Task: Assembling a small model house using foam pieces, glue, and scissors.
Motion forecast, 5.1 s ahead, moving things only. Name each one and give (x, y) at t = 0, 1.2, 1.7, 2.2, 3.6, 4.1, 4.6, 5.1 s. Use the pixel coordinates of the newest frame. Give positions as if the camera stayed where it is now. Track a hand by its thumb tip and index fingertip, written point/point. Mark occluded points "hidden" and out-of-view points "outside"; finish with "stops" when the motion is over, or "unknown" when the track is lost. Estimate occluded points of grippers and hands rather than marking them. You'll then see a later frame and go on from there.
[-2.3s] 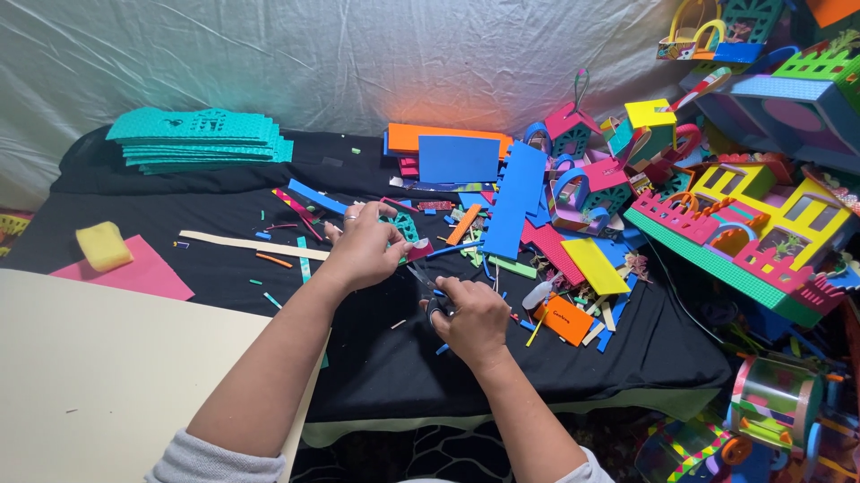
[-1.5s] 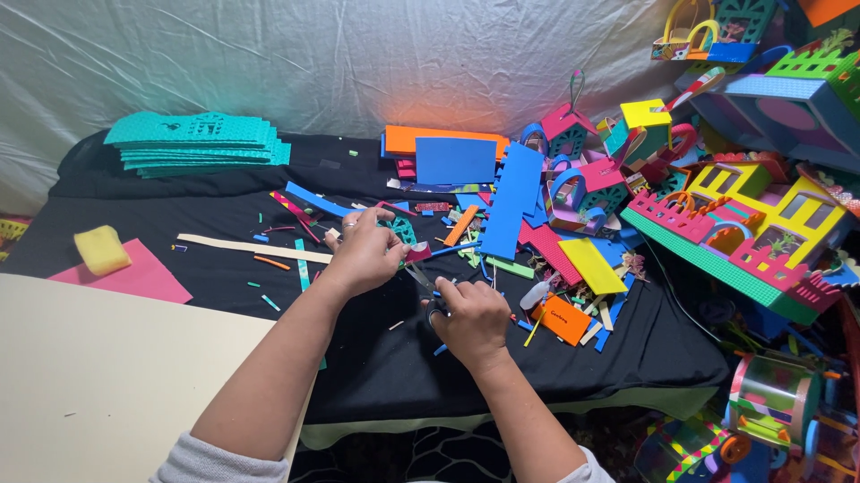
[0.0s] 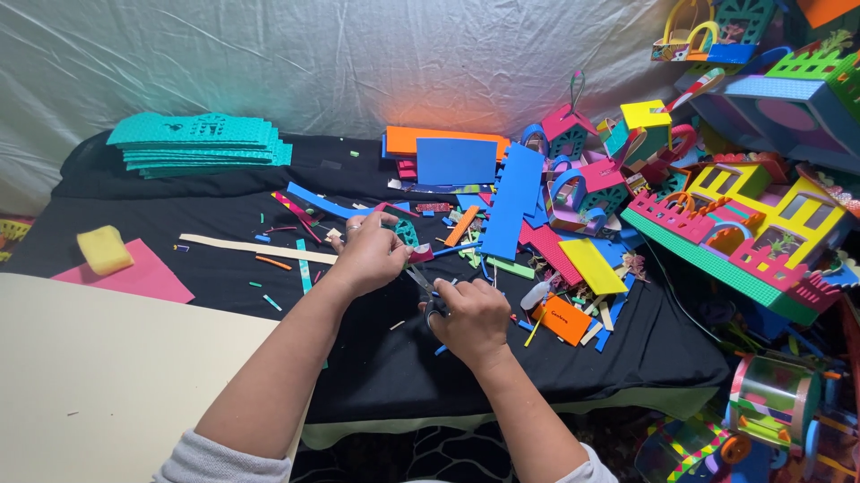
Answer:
left hand: (408, 252)/(405, 262) (397, 270)/(401, 269) (398, 272)/(398, 273) (403, 275)/(404, 270) (405, 279)/(404, 276) (406, 278)/(405, 276) (403, 282)/(404, 279) (403, 290)/(405, 289)
right hand: (438, 308)/(435, 286) (456, 280)/(446, 265) (404, 260)/(410, 259) (413, 258)/(424, 260) (422, 260)/(426, 274) (424, 254)/(426, 270) (420, 264)/(426, 275) (424, 278)/(425, 283)

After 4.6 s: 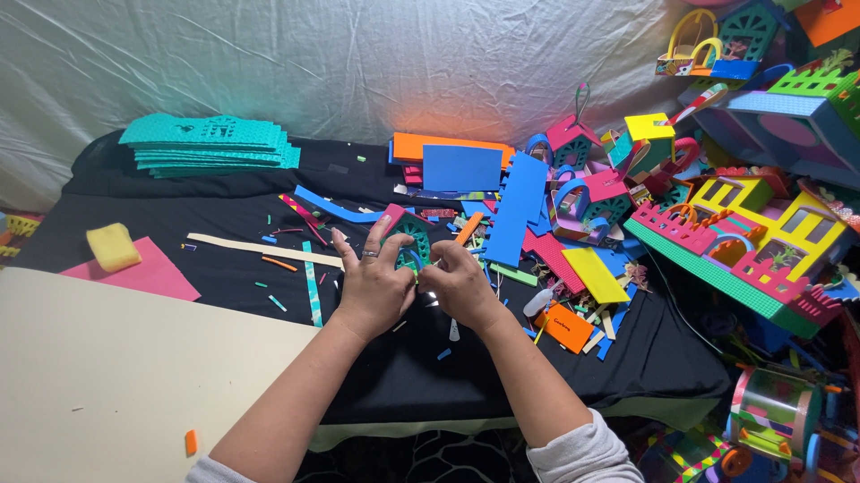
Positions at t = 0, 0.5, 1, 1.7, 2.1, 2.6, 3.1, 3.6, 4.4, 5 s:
scissors with blue-black handles: (435, 298) (435, 298) (435, 298) (435, 298) (466, 296) (480, 304) (464, 286) (446, 289) (444, 288) (440, 288)
left hand: (407, 285)/(409, 283) (408, 293)/(410, 293) (409, 296)/(409, 295) (437, 302)/(429, 282) (430, 273)/(427, 272) (420, 253)/(419, 260) (419, 242)/(417, 249) stops
right hand: (425, 268)/(431, 280) (429, 283)/(429, 288) (427, 286)/(426, 283) (436, 285)/(439, 292) (475, 322)/(469, 299) (489, 315)/(480, 300) (445, 304)/(451, 277) (434, 310)/(443, 283) (427, 308)/(441, 283) (425, 304)/(438, 279)

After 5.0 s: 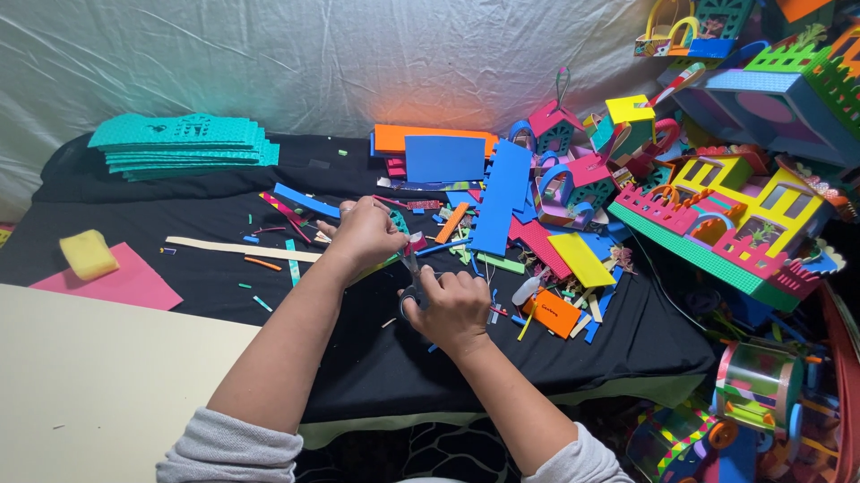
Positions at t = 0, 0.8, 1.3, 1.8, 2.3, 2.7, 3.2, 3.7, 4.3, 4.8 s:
small foam house with pink roof and green base: (396, 227) (397, 226) (398, 226) (397, 225) (397, 225) (397, 223) (397, 224) (397, 225) (395, 238) (391, 270)
scissors with blue-black handles: (415, 282) (416, 277) (415, 275) (415, 276) (416, 276) (417, 275) (417, 277) (418, 279) (471, 282) (455, 282)
left hand: (403, 240)/(398, 247) (396, 238)/(396, 245) (394, 237)/(396, 243) (392, 238)/(398, 240) (391, 237)/(398, 239) (390, 239)/(397, 240) (393, 240)/(396, 242) (395, 241)/(396, 244) (406, 277)/(406, 275) (376, 341)/(371, 301)
right hand: (412, 297)/(423, 271) (420, 289)/(424, 269) (424, 286)/(425, 268) (425, 288)/(424, 269) (422, 287)/(424, 270) (420, 284)/(426, 268) (422, 284)/(425, 269) (427, 281)/(424, 272) (477, 299)/(482, 290) (424, 323)/(422, 299)

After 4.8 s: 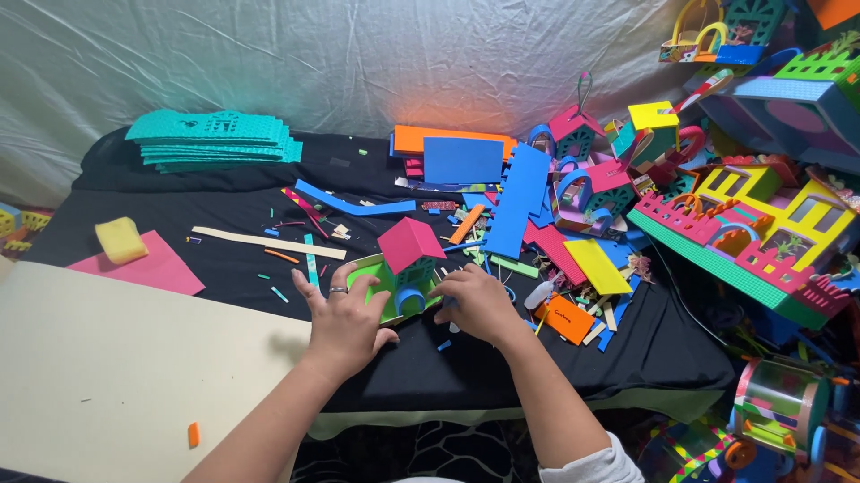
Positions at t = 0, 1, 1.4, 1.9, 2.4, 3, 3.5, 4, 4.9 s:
small white glue bottle: (539, 295) (539, 295) (539, 295) (539, 295) (541, 286) (438, 290) (427, 295) (426, 304) (415, 311)
left hand: (387, 337)/(384, 298) (385, 314)/(388, 290) (385, 315)/(388, 289) (387, 318)/(389, 289) (392, 320)/(392, 285) (395, 315)/(396, 291) stops
right hand: (435, 322)/(434, 299) (414, 312)/(419, 297) (414, 313)/(419, 297) (551, 282)/(599, 263) (532, 290)/(532, 287) (446, 282)/(435, 287) (432, 290)/(419, 303) (429, 294)/(421, 313) (419, 319)/(414, 325)

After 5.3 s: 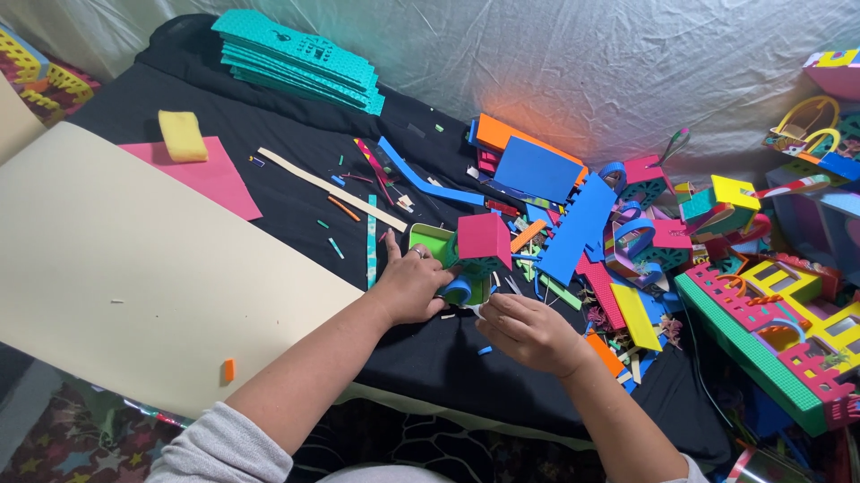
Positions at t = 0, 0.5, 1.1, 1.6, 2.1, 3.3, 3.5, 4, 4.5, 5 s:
small white glue bottle: (481, 310) (482, 311) (483, 310) (488, 308) (488, 306) (492, 312) (497, 311) (488, 319) (491, 319) (544, 294)
left hand: (446, 304)/(449, 283) (445, 304)/(450, 282) (459, 294)/(448, 278) (454, 290)/(464, 280) (453, 293)/(468, 287) stops
right hand: (483, 320)/(478, 325) (483, 319)/(479, 322) (481, 322)/(479, 324) (491, 316)/(484, 317) (495, 312)/(485, 309) (507, 315)/(496, 326) (513, 319)/(502, 329) (496, 324)/(494, 340) (502, 329)/(498, 339) (509, 299)/(517, 289)

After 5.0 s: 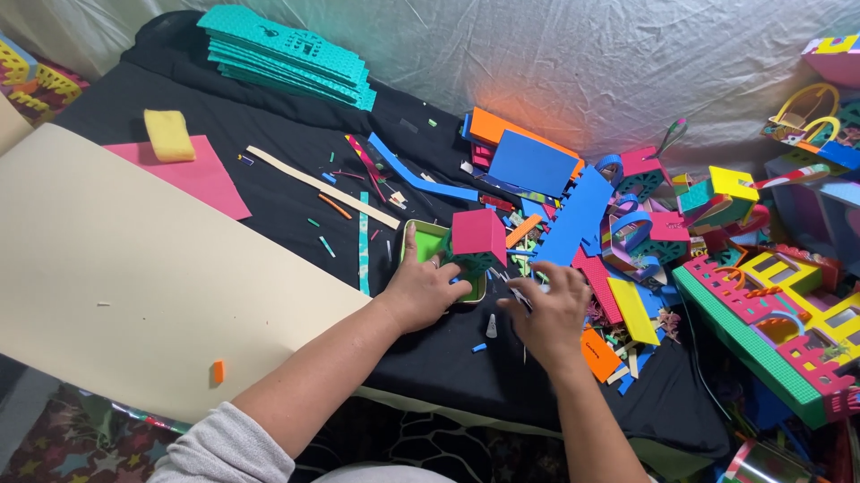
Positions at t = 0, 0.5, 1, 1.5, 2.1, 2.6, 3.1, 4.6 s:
left hand: (451, 293)/(461, 289) (460, 296)/(461, 290) (458, 293)/(459, 289) (459, 290)/(462, 281) (458, 288)/(465, 266) (438, 305)/(447, 264) (433, 316)/(451, 271) (425, 302)/(429, 282)
right hand: (505, 296)/(512, 285) (471, 301)/(474, 302) (471, 299)/(474, 300) (470, 298)/(475, 298) (457, 300)/(469, 292) (456, 302)/(468, 289) (456, 310)/(467, 290) (553, 311)/(555, 293)

